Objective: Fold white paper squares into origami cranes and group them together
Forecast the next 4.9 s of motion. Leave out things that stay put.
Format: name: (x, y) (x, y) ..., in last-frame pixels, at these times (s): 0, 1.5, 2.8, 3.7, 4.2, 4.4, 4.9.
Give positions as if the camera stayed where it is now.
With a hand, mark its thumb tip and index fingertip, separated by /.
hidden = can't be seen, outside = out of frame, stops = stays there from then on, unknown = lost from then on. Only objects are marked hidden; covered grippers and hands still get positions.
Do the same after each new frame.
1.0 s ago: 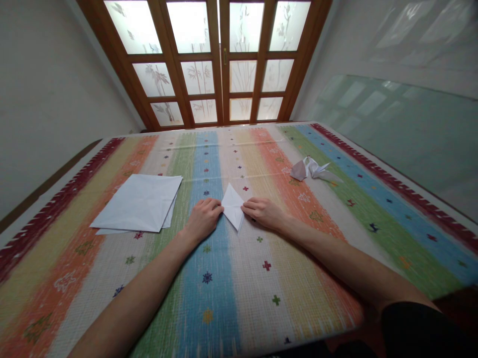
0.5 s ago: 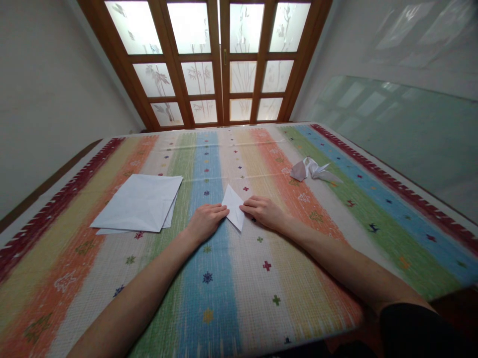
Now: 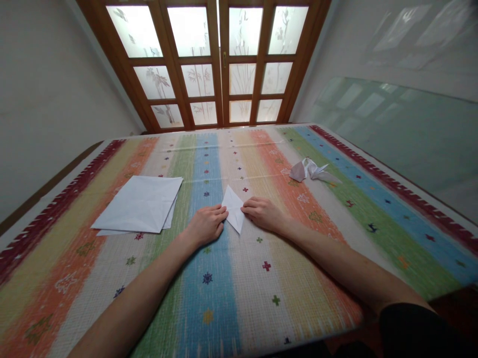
left hand: (223, 221)/(229, 217) (240, 234)/(240, 213) (246, 247)/(242, 230) (237, 224)/(239, 211) (238, 236)/(240, 215) stops
right hand: (243, 213)/(243, 216) (234, 194)/(226, 189) (225, 197)/(217, 193) (253, 203)/(260, 207) (249, 202)/(242, 200) (245, 208)/(235, 204) (252, 207)/(246, 205)

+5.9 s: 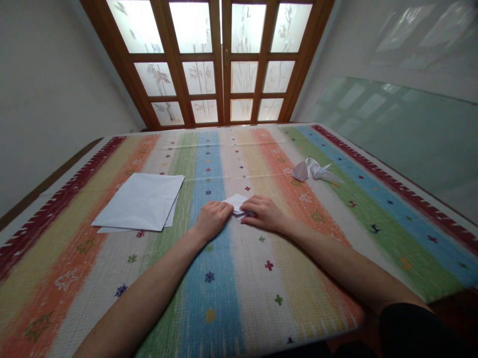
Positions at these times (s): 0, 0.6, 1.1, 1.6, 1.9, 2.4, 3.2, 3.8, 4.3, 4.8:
left hand: (231, 211)/(230, 214) (237, 216)/(236, 216) (234, 212)/(231, 213) (232, 211)/(233, 213) (227, 208)/(230, 207) (234, 215)/(232, 218) (229, 210)/(230, 213) (231, 207)/(230, 196) (240, 227)/(231, 198) (240, 231)/(234, 204)
right hand: (240, 220)/(241, 214) (242, 214)/(242, 217) (242, 214)/(244, 216) (244, 211)/(245, 213) (247, 209)/(248, 213) (249, 214)/(251, 216) (257, 211)/(257, 213) (255, 202)/(241, 196) (247, 212)/(235, 203) (246, 211)/(239, 208)

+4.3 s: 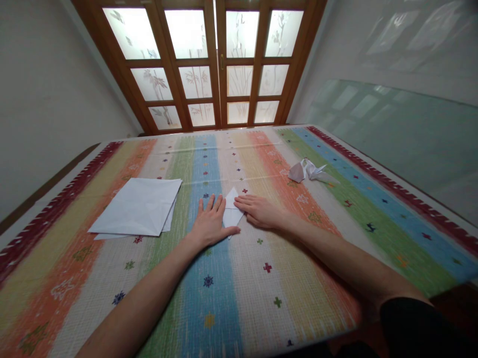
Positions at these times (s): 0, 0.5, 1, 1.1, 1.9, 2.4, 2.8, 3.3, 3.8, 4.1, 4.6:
white partly folded origami paper: (232, 209) (232, 209) (234, 210) (236, 209) (237, 210) (238, 210) (240, 207) (240, 207) (235, 210) (237, 200) (227, 199)
left hand: (238, 229)/(228, 201) (238, 234)/(232, 207) (234, 230)/(236, 211) (232, 223)/(230, 216) (229, 216)/(227, 220) (227, 214)/(223, 219) (230, 219)/(227, 215) (230, 217)/(230, 210) (234, 225)/(226, 199) (221, 203)/(221, 206) (226, 203)/(218, 200)
right hand: (245, 214)/(233, 206) (243, 213)/(237, 210) (241, 217)/(240, 216) (243, 216)/(243, 216) (245, 213)/(248, 216) (247, 212)/(250, 214) (257, 208)/(257, 209) (252, 202)/(250, 199) (244, 196)/(248, 200) (257, 184)/(249, 190) (243, 200)/(243, 189)

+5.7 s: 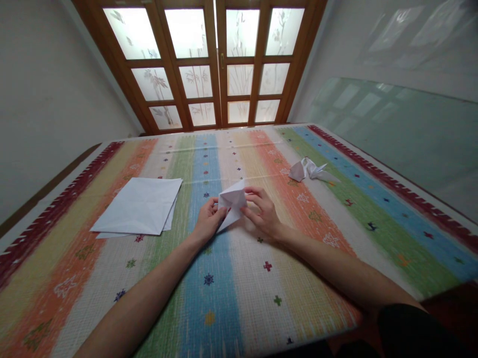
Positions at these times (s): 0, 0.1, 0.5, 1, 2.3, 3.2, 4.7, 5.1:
white partly folded origami paper: (232, 204) (236, 204) (238, 209) (239, 210) (239, 208) (234, 212) (229, 213) (229, 212)
left hand: (230, 209)/(224, 205) (230, 210)/(226, 205) (231, 212)/(231, 205) (239, 228)/(239, 215) (237, 223)/(238, 219) (233, 223)/(225, 226) (223, 238)/(222, 219) (234, 265)/(226, 227)
right hand: (243, 208)/(240, 199) (245, 201)/(249, 184) (245, 198)/(252, 176) (248, 205)/(245, 192) (251, 202)/(251, 182) (239, 224)/(241, 225) (233, 213)/(238, 216) (233, 214)/(237, 216)

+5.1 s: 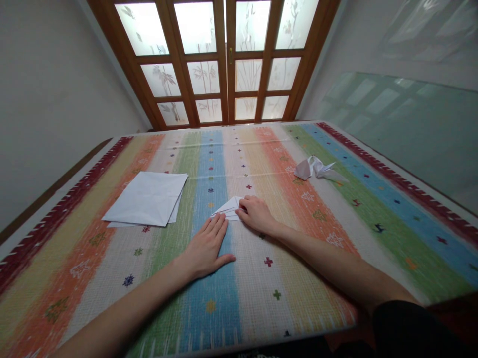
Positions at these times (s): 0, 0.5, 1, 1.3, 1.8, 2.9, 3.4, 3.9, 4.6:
left hand: (235, 258)/(229, 222) (237, 258)/(232, 223) (238, 260)/(231, 224) (237, 258)/(230, 225) (235, 256)/(228, 229) (239, 256)/(231, 218) (237, 245)/(233, 219) (226, 207)/(234, 209) (237, 224)/(245, 207)
right hand: (236, 209)/(240, 212) (236, 210)/(239, 213) (237, 210)/(240, 215) (237, 209)/(239, 215) (238, 209)/(240, 214) (244, 207)/(249, 210) (241, 222)/(236, 219) (249, 211)/(241, 212) (247, 210)/(240, 205)

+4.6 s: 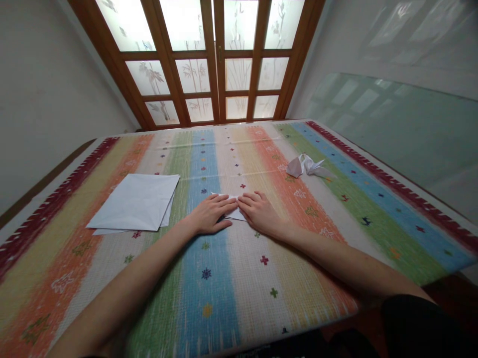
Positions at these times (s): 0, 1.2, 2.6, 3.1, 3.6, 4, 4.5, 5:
left hand: (232, 224)/(239, 207) (235, 214)/(233, 208) (238, 204)/(231, 209) (238, 205)/(231, 209) (238, 204)/(230, 207) (233, 201)/(232, 202) (233, 206)/(236, 202) (235, 207)/(237, 203)
right hand: (241, 210)/(234, 205) (248, 214)/(245, 215) (254, 208)/(260, 213) (267, 208)/(269, 211) (251, 216)/(239, 210) (247, 212)/(241, 213) (245, 210)/(240, 210) (240, 207)/(242, 210)

